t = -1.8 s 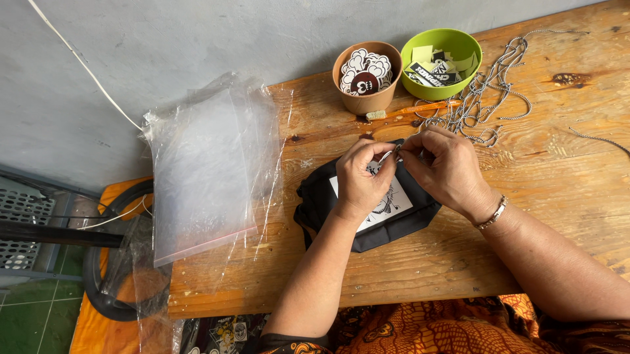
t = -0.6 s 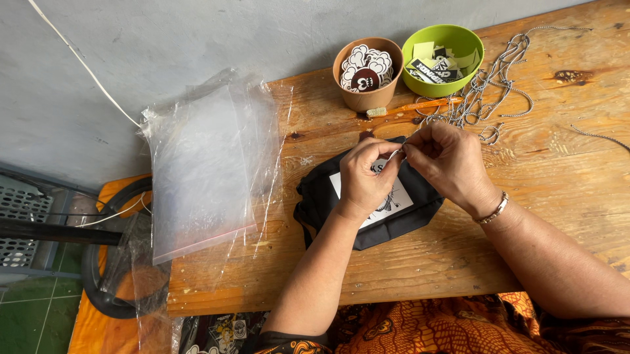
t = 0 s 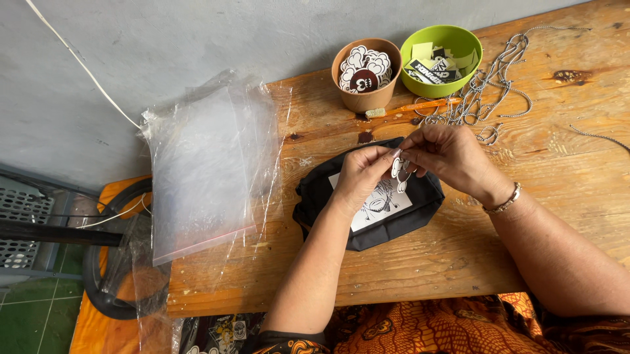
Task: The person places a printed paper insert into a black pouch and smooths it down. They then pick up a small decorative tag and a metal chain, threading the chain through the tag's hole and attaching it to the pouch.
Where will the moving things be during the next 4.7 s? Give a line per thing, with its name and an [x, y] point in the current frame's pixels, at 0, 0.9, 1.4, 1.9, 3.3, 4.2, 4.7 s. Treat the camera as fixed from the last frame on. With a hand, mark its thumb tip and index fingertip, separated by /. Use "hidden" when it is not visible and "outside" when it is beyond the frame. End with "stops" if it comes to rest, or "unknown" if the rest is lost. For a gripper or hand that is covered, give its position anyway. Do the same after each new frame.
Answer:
skull and crossbones tag: [402, 169] [396, 163] [399, 162] [396, 167] [388, 184] [392, 184] [396, 188]
short metal ball chain: [402, 151] [390, 149] [393, 149] [389, 150] [381, 162] [384, 167] [387, 160]
left hand: [396, 153]/[400, 154] [392, 146]/[392, 147] [392, 148]/[392, 145] [390, 146]/[392, 147] [375, 144]/[371, 147] [378, 145]/[374, 149] [382, 149]/[379, 152]
right hand: [405, 158]/[400, 154] [397, 155]/[396, 153] [395, 153]/[396, 149] [392, 154]/[396, 151] [389, 191]/[385, 176] [397, 178]/[392, 177] [387, 166]/[390, 166]

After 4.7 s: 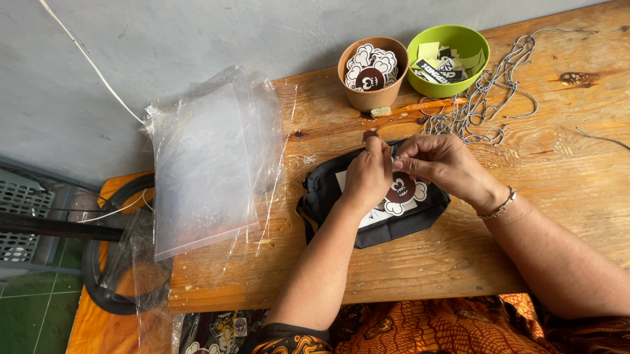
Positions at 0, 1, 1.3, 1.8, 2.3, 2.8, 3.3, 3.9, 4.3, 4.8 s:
skull and crossbones tag: [401, 188] [409, 199] [404, 196] [398, 194] [398, 196] [397, 198] stops
left hand: [388, 149]/[384, 151] [386, 141]/[385, 144] [383, 158]/[384, 140] [406, 136]/[407, 141] [402, 134]/[400, 145] [416, 140]/[409, 149] [417, 143]/[415, 146] [419, 144]/[415, 142] [421, 143]/[416, 142] [420, 148]/[420, 154]
right hand: [393, 165]/[395, 166] [394, 176]/[400, 186] [392, 172]/[395, 178] [394, 167]/[399, 170] [395, 168]/[396, 171] [391, 175]/[394, 174] stops

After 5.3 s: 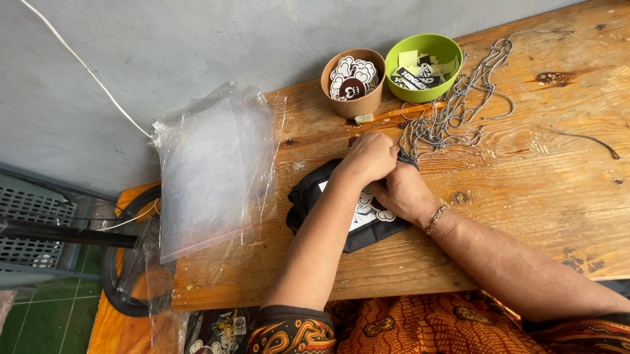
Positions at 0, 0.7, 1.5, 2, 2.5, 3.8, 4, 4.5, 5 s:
black pouch with white printed panel: [354, 203] [355, 203] [355, 204] [356, 207] [355, 209] [354, 209] [357, 210] [363, 213] [362, 214]
skull and crossbones tag: [379, 205] [378, 203] [378, 204] [378, 205] [380, 207] [379, 207] [382, 207] [391, 200] [386, 201]
left hand: [392, 149]/[394, 157] [388, 156]/[385, 151] [391, 150]/[383, 145] [384, 157]/[374, 148] [377, 153]/[381, 157] [391, 155]/[390, 158] [388, 155]/[392, 163] [384, 153]/[387, 157] [370, 147]/[379, 151]

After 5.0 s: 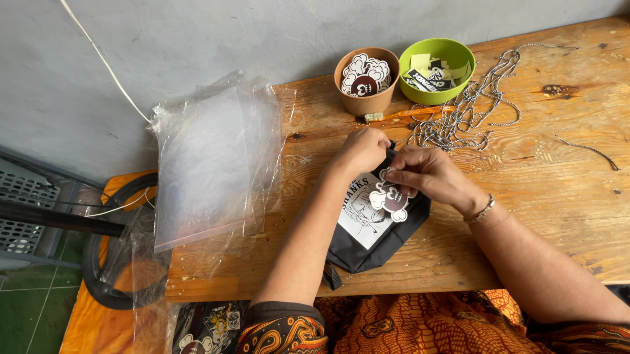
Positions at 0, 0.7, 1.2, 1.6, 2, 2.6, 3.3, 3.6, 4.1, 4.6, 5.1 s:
skull and crossbones tag: [395, 198] [403, 185] [397, 187] [395, 187] [392, 192] [397, 189] [398, 188] [398, 188] [394, 193] [392, 194] [397, 186]
short metal ball chain: [387, 171] [398, 161] [393, 162] [391, 162] [384, 166] hidden hidden hidden hidden hidden hidden
left hand: [381, 145]/[388, 149] [386, 153]/[389, 153] [381, 149]/[382, 156] [384, 154]/[389, 148] [384, 164]/[381, 160] [379, 150]/[380, 149] [375, 152]/[366, 148] [375, 159]/[369, 156] [382, 155]/[375, 151] [365, 159]/[360, 155] [371, 149]/[372, 145]
right hand: [389, 178]/[388, 179] [401, 163]/[399, 163] [399, 161]/[399, 161] [395, 163]/[398, 164] [389, 170]/[393, 169] [397, 165]/[401, 164] [402, 162]/[404, 163] [402, 162]/[404, 163] [390, 174]/[390, 170] [390, 173]/[391, 170] [398, 164]/[399, 162]

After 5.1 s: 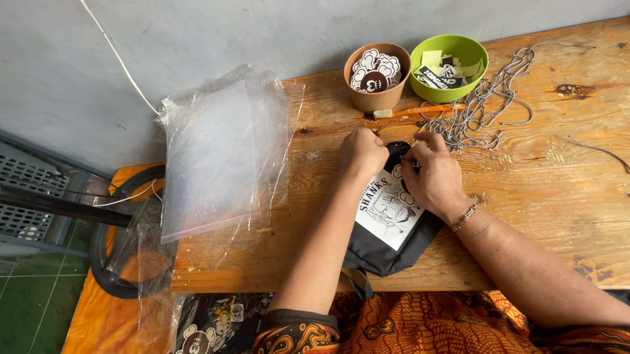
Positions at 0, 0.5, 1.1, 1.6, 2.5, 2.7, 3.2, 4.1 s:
left hand: [379, 147]/[381, 143] [394, 141]/[385, 131] [390, 147]/[392, 143] [391, 148]/[393, 143] [390, 146]/[395, 142] [391, 146]/[394, 141] [389, 147]/[394, 140] [389, 151]/[391, 140]
right hand: [407, 163]/[408, 161] [398, 170]/[401, 168] [403, 153]/[402, 157] [398, 147]/[395, 145] stops

